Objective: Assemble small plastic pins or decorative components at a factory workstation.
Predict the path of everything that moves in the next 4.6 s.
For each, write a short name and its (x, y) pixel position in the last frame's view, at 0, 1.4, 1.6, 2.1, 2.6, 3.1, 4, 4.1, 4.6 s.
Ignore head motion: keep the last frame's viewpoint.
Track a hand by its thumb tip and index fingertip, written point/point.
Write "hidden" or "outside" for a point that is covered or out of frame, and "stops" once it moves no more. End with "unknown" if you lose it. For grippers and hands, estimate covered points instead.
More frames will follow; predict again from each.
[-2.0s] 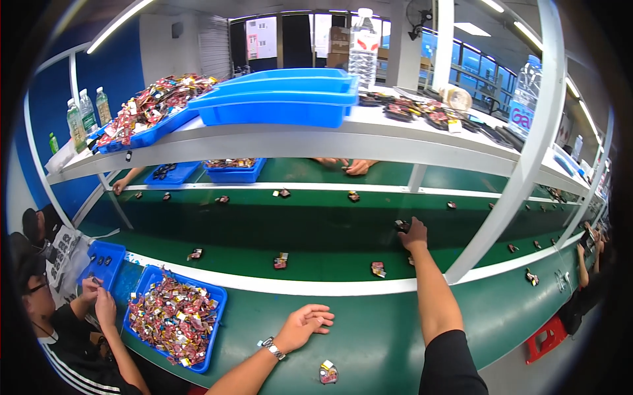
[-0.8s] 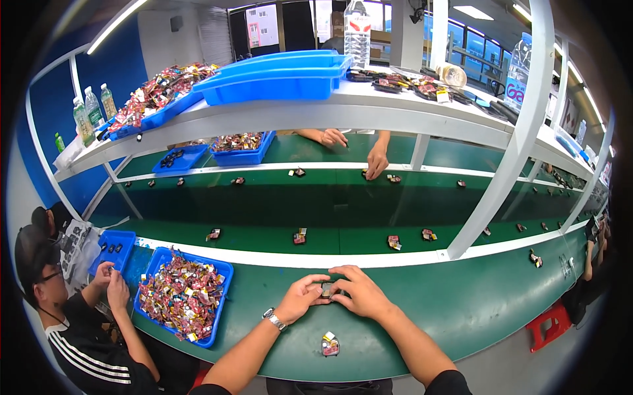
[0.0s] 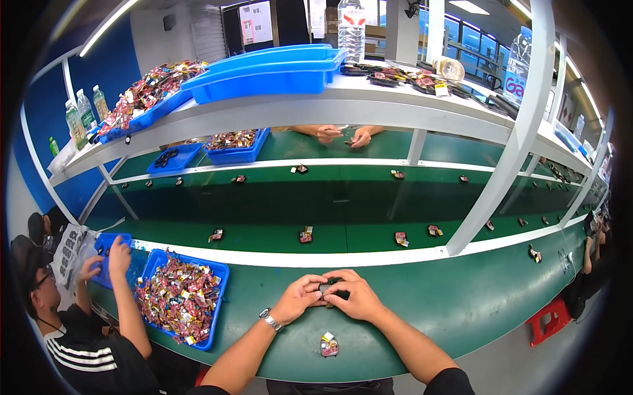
small black plastic housing with red circuit board: (327, 292) (332, 290) (334, 289) (330, 290) (327, 287) (327, 288) (373, 233) (381, 230) (387, 231)
small black plastic housing with red circuit board: (306, 235) (306, 235) (306, 235) (306, 235) (306, 235) (306, 235) (306, 235) (306, 235) (360, 240)
left hand: (319, 294)/(326, 281) (316, 289)/(321, 282) (316, 290)/(321, 282) (315, 287)/(319, 278) (316, 287)/(322, 278) (317, 288)/(323, 280) (318, 282)/(321, 267) (320, 282)/(323, 269) (319, 282)/(324, 273)
right hand: (328, 299)/(327, 294) (326, 295)/(322, 288) (325, 297)/(321, 289) (328, 292)/(326, 284) (326, 293)/(326, 286) (327, 292)/(328, 286) (372, 236)/(374, 230) (377, 233)/(380, 229) (363, 241)/(371, 238)

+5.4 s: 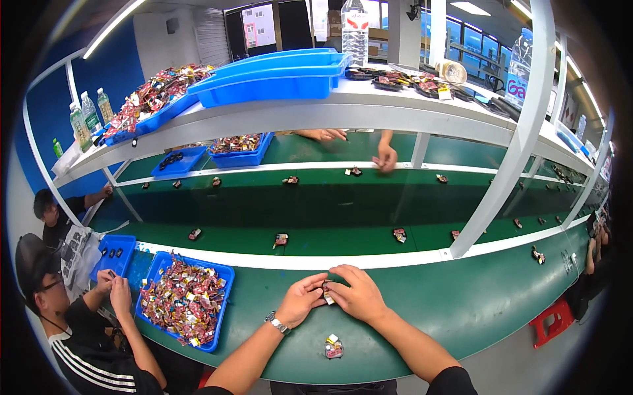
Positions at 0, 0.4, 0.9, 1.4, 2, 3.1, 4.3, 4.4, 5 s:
small black plastic housing with red circuit board: (327, 292) (331, 295) (327, 293) (341, 294) (348, 290) (348, 288) (334, 289) stops

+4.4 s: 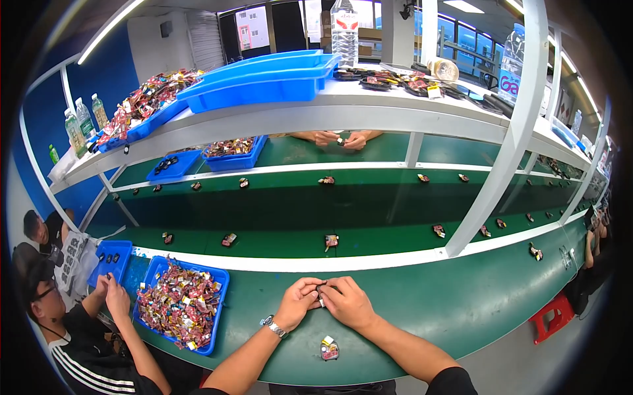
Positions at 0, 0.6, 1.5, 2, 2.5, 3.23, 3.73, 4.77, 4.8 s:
small black plastic housing with red circuit board: (321, 292) (321, 289) (377, 240) stops
small black plastic housing with red circuit board: (331, 241) (331, 241) (349, 240) (320, 292) (320, 291) (319, 293) (320, 293) (323, 298) (323, 298)
right hand: (326, 295)/(324, 289) (320, 298)/(320, 284) (345, 244)/(360, 234) (330, 296)/(327, 278) (332, 300)/(323, 287) (326, 297)/(324, 291) (326, 300)/(323, 294) stops

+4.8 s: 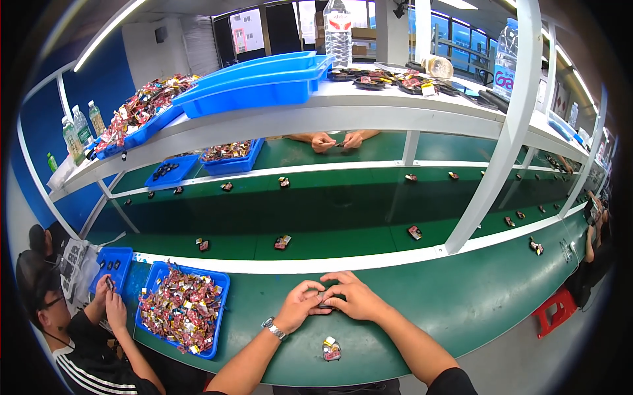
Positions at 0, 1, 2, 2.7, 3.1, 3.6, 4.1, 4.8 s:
small black plastic housing with red circuit board: (323, 299) (325, 291) (327, 289) (320, 291) (319, 292) (317, 292) stops
left hand: (319, 294)/(323, 290) (314, 293)/(318, 284) (314, 294)/(316, 284) (314, 293)/(317, 283) (315, 292)/(318, 283) (316, 294)/(320, 283) (315, 291)/(319, 282) (310, 288)/(311, 279)
right hand: (329, 302)/(325, 298) (323, 298)/(320, 292) (322, 299)/(318, 293) (325, 296)/(321, 290) (327, 296)/(323, 289) (328, 300)/(324, 294) (329, 297)/(324, 290) (321, 299)/(319, 286)

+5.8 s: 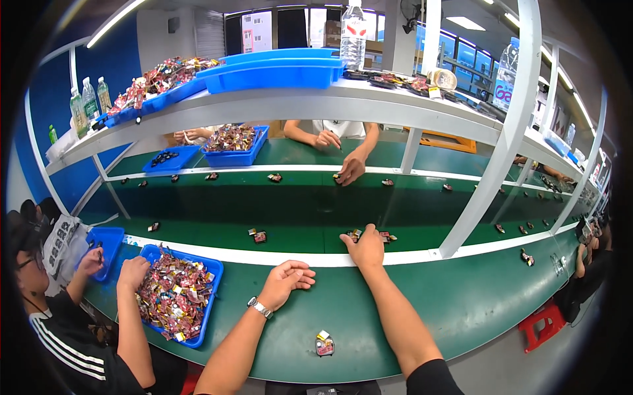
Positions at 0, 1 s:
small black plastic housing with red circuit board: (353, 236) (321, 283)
right hand: (349, 240)/(365, 230) (323, 287)/(324, 276)

